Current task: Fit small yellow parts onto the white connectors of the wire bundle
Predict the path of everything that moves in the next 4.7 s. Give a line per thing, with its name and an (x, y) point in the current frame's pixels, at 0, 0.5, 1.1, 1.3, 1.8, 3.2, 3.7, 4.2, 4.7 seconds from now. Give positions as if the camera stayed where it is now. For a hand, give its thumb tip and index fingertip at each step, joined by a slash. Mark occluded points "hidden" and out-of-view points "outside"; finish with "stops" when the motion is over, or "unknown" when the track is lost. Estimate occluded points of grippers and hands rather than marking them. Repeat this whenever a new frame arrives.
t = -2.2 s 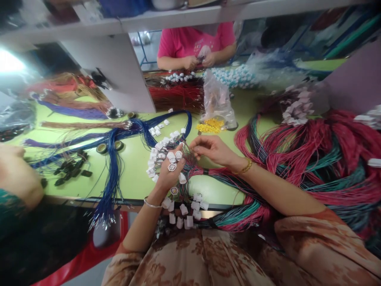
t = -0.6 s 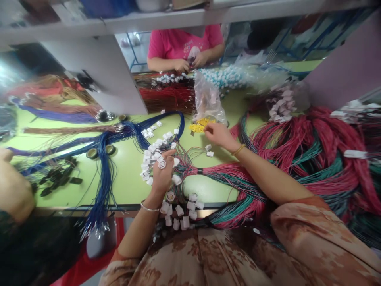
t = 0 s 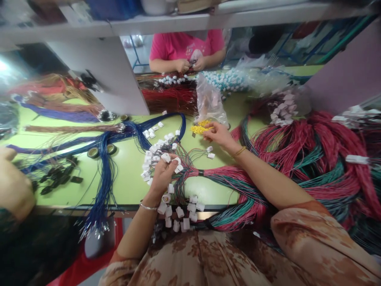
small yellow part: (201, 132) (185, 150) (179, 159) (179, 159) hidden hidden hidden hidden hidden
left hand: (178, 159)/(177, 160) (179, 163)/(177, 159) (179, 163)/(178, 158) (180, 163)/(180, 159) (180, 162)/(178, 160) (181, 164)/(181, 158) (183, 165)/(182, 159) stops
right hand: (203, 134)/(203, 132) (187, 153)/(187, 149) (184, 158)/(180, 162) (183, 159)/(180, 163) (183, 169)/(170, 163) (188, 153)/(186, 154) (185, 160)/(184, 163) (185, 173)/(177, 170) (189, 152)/(189, 154)

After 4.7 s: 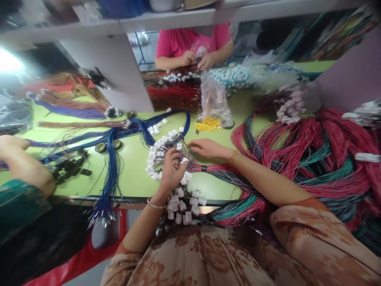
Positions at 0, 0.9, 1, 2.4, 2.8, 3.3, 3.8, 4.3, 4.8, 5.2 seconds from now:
small yellow part: hidden hidden hidden hidden (211, 129) (188, 140) (185, 144) (189, 144) (187, 148) (186, 150)
left hand: (187, 162)/(178, 151) (215, 206)/(206, 182) (219, 206)/(206, 183) unknown
right hand: (193, 148)/(192, 150) (179, 163)/(181, 164) (173, 169)/(171, 164) (213, 132)/(212, 133) (212, 131)/(211, 132) (190, 142)/(189, 141) (187, 147)/(185, 145) (190, 144)/(191, 144) (192, 147)/(189, 151) (191, 150)/(189, 153)

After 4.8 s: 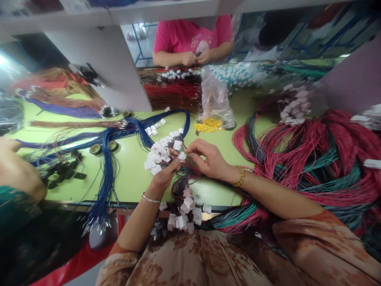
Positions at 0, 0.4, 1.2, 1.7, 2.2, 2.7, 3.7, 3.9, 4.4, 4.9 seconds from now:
small yellow part: hidden hidden hidden hidden (206, 129) (202, 128) (184, 145) stops
right hand: (191, 153)/(188, 157) (190, 156)/(188, 159) (187, 166)/(182, 167) (211, 132)/(208, 135) (207, 133)/(206, 134) (200, 132)/(203, 130) (186, 148)/(187, 145) stops

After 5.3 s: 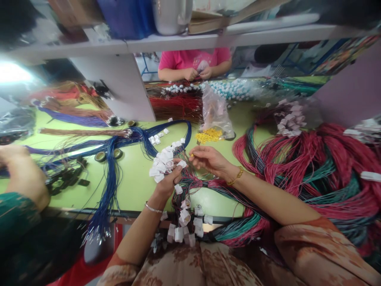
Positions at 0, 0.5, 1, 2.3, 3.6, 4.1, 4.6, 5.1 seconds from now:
small yellow part: (189, 155) (186, 154) (183, 164) hidden hidden hidden hidden hidden
right hand: (192, 155)/(191, 155) (190, 157)/(188, 158) (189, 165)/(180, 166) (182, 167)/(180, 163) (187, 158)/(187, 157) (185, 161)/(183, 159) (188, 154)/(191, 154) (187, 157)/(188, 156)

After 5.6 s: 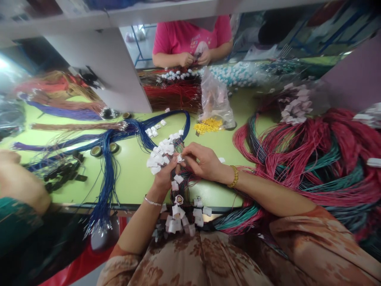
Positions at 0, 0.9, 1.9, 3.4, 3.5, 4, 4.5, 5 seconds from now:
small yellow part: hidden hidden (202, 132) (185, 153) (185, 153) hidden hidden hidden
small yellow part: hidden hidden hidden hidden hidden hidden (202, 134) (194, 135)
left hand: (178, 156)/(180, 163) (177, 156)/(176, 157) (181, 157)/(186, 163) (183, 159)/(184, 157) (183, 159)/(183, 158) (180, 155)/(176, 156) unknown
right hand: (186, 156)/(183, 160) (178, 158)/(177, 157) (201, 135)/(203, 137) (186, 155)/(189, 153) (186, 156)/(187, 154) (181, 160)/(181, 159) (203, 135)/(204, 136) (193, 138)/(195, 137)

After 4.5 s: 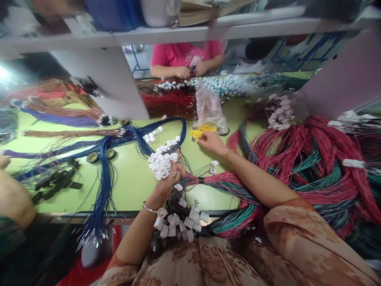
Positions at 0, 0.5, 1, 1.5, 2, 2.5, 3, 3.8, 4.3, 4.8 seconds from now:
small yellow part: (198, 139) (190, 140) (185, 151) (181, 151) (183, 150) (184, 149) (185, 148) (182, 154) (181, 157) hidden
right hand: (199, 140)/(200, 141) (190, 142)/(191, 142) (185, 153)/(185, 152) (185, 152)/(182, 152) (194, 171)/(191, 175) (189, 170)/(189, 172) (187, 151)/(187, 149) (186, 156)/(181, 158) (185, 158)/(184, 159) (178, 168)/(170, 166)

